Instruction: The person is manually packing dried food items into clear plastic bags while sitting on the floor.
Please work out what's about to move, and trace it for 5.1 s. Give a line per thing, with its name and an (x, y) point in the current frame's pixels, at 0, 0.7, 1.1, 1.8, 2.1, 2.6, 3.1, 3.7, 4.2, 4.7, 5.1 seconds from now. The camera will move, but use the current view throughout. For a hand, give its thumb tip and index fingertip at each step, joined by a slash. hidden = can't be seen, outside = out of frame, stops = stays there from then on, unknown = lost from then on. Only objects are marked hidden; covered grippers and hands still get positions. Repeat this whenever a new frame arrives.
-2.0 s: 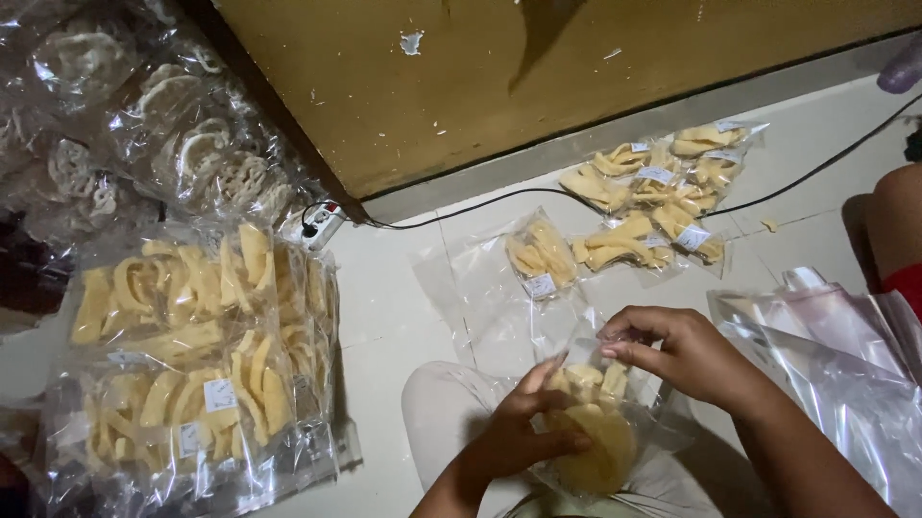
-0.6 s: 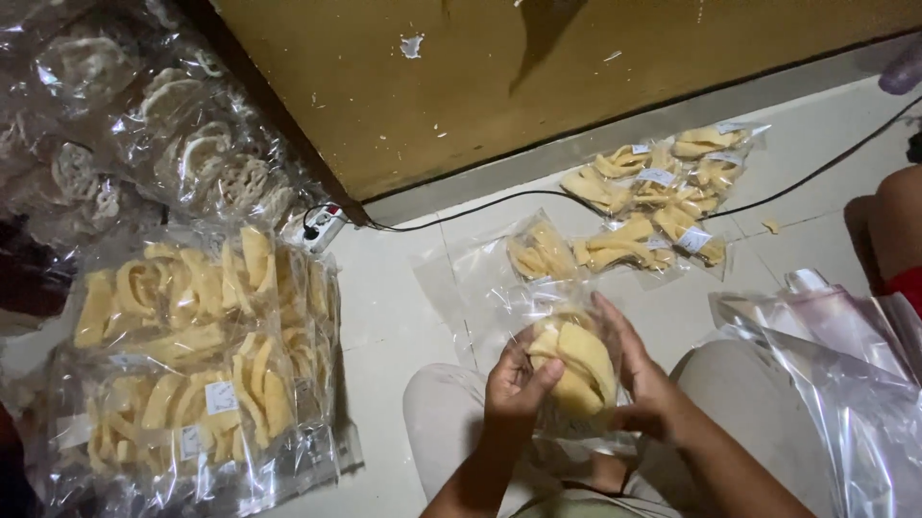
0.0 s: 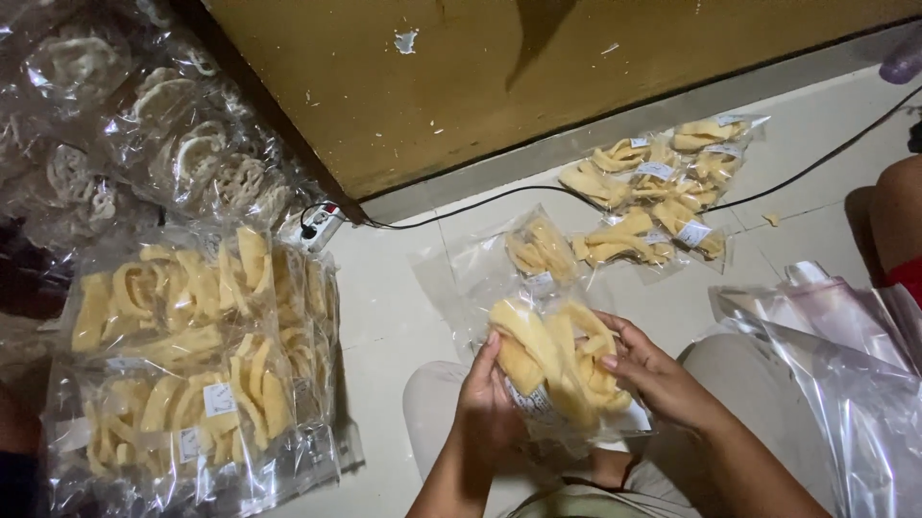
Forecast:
small packet of curled yellow crackers: (595, 360) (595, 359) (592, 364) (604, 377) (603, 384) (592, 358) (568, 342) (633, 357) (697, 406) (693, 410) (713, 404)
small packet of folded yellow crackers: (529, 353) (486, 324) (520, 315) (556, 317) (552, 309) (577, 303) (604, 310) (664, 315) (743, 363) (706, 368) (732, 357)
large clear plastic bag: (487, 273) (487, 273) (487, 273) (487, 273) (487, 273) (487, 273) (487, 273) (487, 273) (487, 273) (583, 283) (575, 297)
left hand: (497, 341)/(534, 322) (448, 316)/(464, 304) (589, 385)/(582, 365) (585, 401)/(593, 384) (575, 410)/(576, 383) (591, 401)/(592, 416) (609, 398)/(626, 400) (579, 360)/(547, 317) (568, 400)/(570, 393) (555, 379)/(550, 385) (539, 380)/(543, 365)
right hand: (605, 362)/(589, 317) (617, 352)/(600, 310) (612, 361)/(589, 324) (642, 362)/(595, 329) (618, 368)/(601, 330) (598, 363)/(604, 311) (597, 389)/(588, 344) (638, 371)/(639, 336) (730, 440)/(719, 394) (702, 441)/(692, 352) (720, 443)/(714, 384)

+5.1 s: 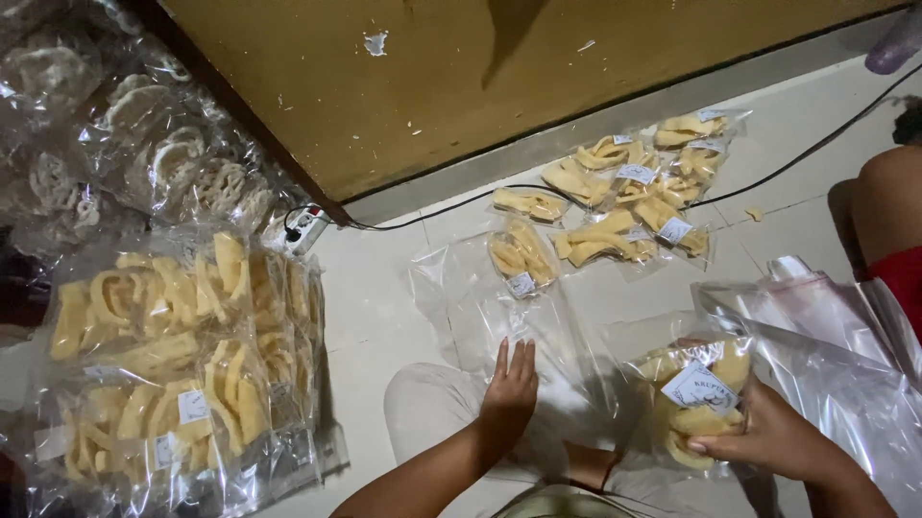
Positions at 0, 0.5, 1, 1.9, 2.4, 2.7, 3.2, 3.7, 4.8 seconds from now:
small packet of curled yellow crackers: (694, 410) (598, 427) (592, 376) (530, 340) (495, 313) (502, 302) (498, 275) (494, 268) (487, 268)
small packet of folded yellow crackers: (713, 363) hidden hidden hidden hidden hidden hidden (511, 247) (507, 248)
large clear plastic bag: (511, 319) (500, 324) (483, 318) (461, 302) (408, 241) (445, 260) (477, 260) (454, 232) (470, 241)
left hand: (521, 386)/(525, 371) (541, 374)/(553, 349) (527, 367)/(549, 319) (562, 380)/(579, 335) (576, 368)/(578, 349) (461, 314)/(432, 310) (488, 330)/(494, 335) (489, 310)/(497, 306) (473, 307)/(482, 303)
right hand: (700, 450)/(696, 389) (640, 461)/(598, 387) (612, 413)/(610, 338) (545, 363)/(555, 334) (492, 333)/(511, 279) (492, 325)/(515, 271) (477, 291)/(505, 253) (525, 285)/(515, 272) (508, 282)/(512, 269)

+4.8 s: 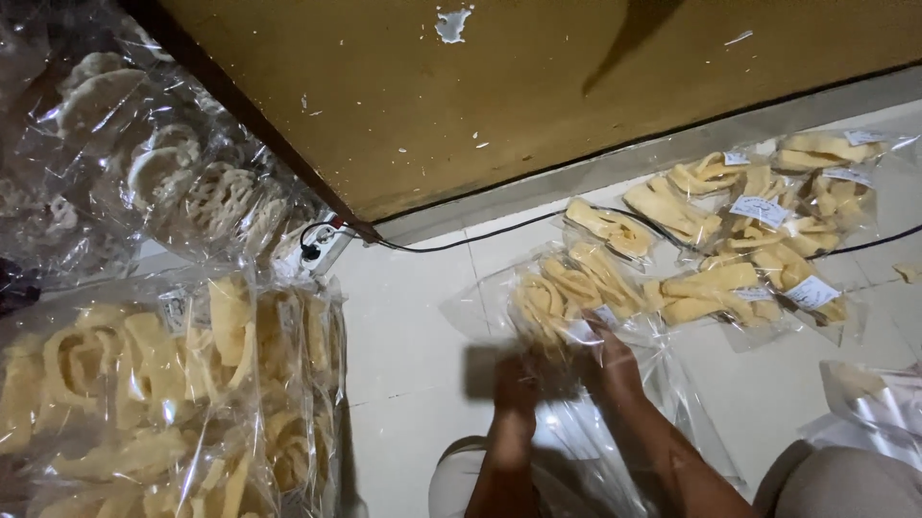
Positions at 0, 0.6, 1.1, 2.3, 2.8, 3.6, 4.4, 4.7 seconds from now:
large clear plastic bag: (591, 360) (590, 358) (591, 361) (591, 360) (591, 361) (597, 360) (608, 381) (608, 381)
left hand: (518, 352)/(529, 347) (512, 356)/(510, 363) (511, 351)/(524, 356) (522, 355)/(523, 353) (503, 352)/(516, 354) (484, 359)/(493, 359) (468, 421)/(446, 404) (473, 415)/(459, 399)
right hand: (578, 344)/(581, 324) (558, 344)/(570, 324) (578, 345)/(581, 317) (628, 324)/(632, 304) (623, 348)/(627, 323) (526, 339)/(527, 314) (816, 432)/(803, 400) (690, 311)/(677, 273)

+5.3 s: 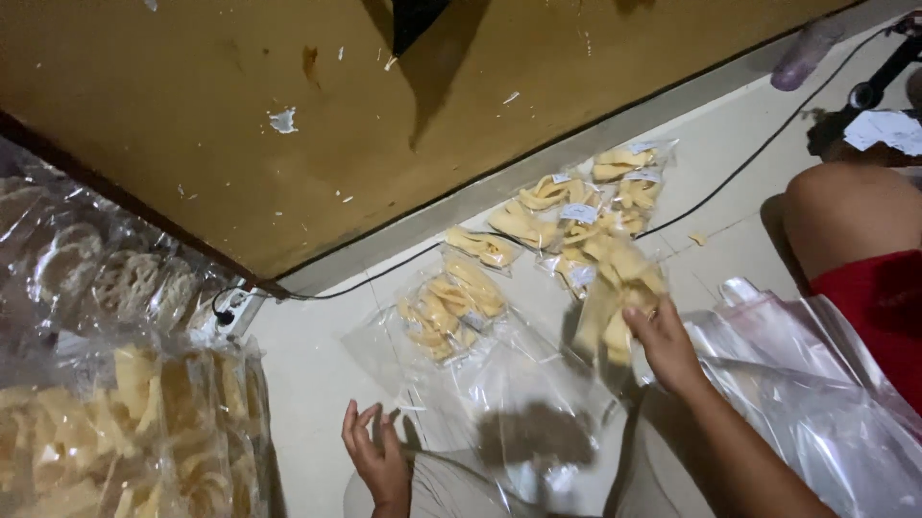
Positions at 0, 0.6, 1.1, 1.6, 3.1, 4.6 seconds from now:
small packet of long flat yellow crackers: (617, 295) (544, 483) (527, 489) (499, 474) (430, 462) (506, 510)
small packet of yellow cracker strips: (480, 246) (480, 246) (480, 246) (480, 246) (500, 238) (575, 426)
left hand: (391, 420)/(383, 410) (535, 436)/(537, 398) (535, 468)/(514, 398) (494, 441)/(473, 394) (416, 462)/(440, 426) (520, 476)/(509, 404)
right hand: (630, 313)/(631, 302) (580, 504)/(543, 434) (548, 505)/(527, 451) (530, 517)/(517, 470) (524, 273)/(524, 252) (587, 405)/(586, 386)

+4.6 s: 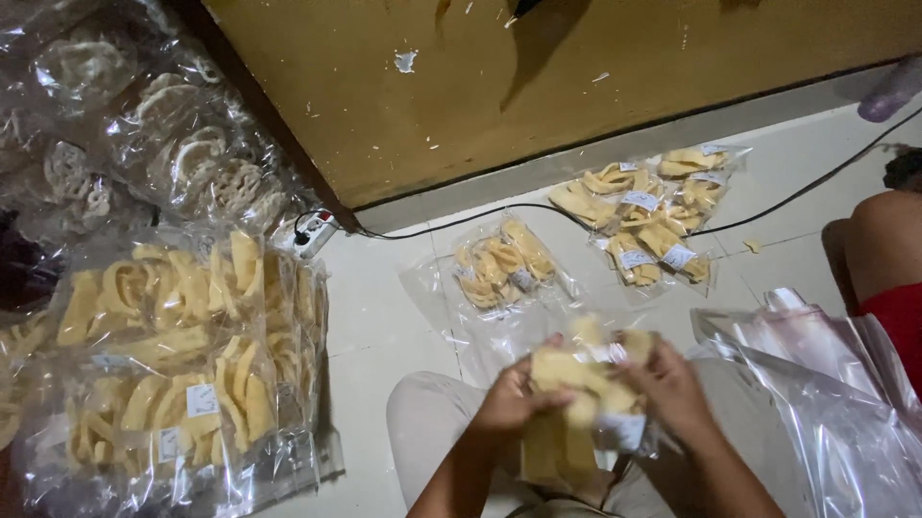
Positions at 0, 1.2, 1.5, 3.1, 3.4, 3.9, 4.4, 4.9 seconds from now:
large clear plastic bag: (511, 314) (511, 314) (511, 314) (535, 315) (536, 312) (536, 312) (536, 310) (543, 313)
small packet of long flat yellow crackers: (555, 417) (559, 381) (570, 385) hidden (652, 387) (675, 394) (575, 422) (583, 406)
small packet of yellow cracker strips: (612, 381) (598, 393) (612, 391) hidden (691, 374) (719, 398) (607, 412) (609, 397)
left hand: (568, 396)/(559, 345) (576, 405)/(551, 327) (575, 393)/(561, 331) (467, 290)/(457, 281) (503, 343)/(503, 342) (559, 404)/(558, 396) (545, 385)/(539, 384) (541, 357)/(536, 353)
right hand: (627, 364)/(627, 350) (584, 402)/(583, 369) (580, 425)/(619, 321) unknown

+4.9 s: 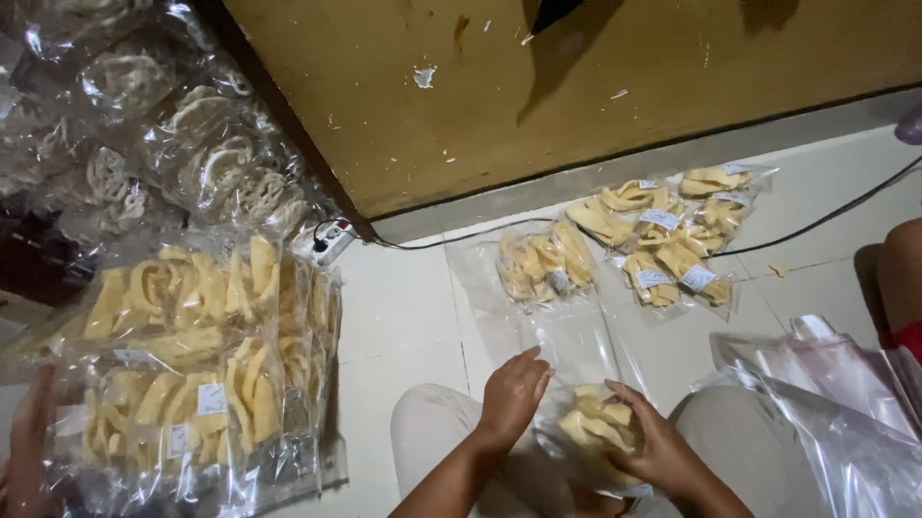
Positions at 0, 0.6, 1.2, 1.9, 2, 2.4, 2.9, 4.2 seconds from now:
small packet of long flat yellow crackers: (591, 427) (611, 401) (593, 400) (575, 406) (575, 402) (529, 354) (516, 333) (503, 302)
small packet of yellow cracker strips: (617, 420) (634, 395) (616, 394) (587, 391) (585, 386) (546, 345) (531, 326) (523, 300)
left hand: (549, 374)/(544, 369) (550, 364)/(549, 345) (552, 376)/(553, 372) (550, 390)/(571, 354) (551, 394)/(573, 358) (552, 390)/(571, 368) (560, 419)/(574, 403) (505, 324)/(489, 326)
right hand: (610, 457)/(607, 385) (616, 414)/(649, 365) (603, 428)/(636, 378) (571, 417)/(592, 369) (566, 408)/(588, 365) (546, 372)/(553, 330) (521, 350)/(530, 316) (529, 310)/(532, 297)

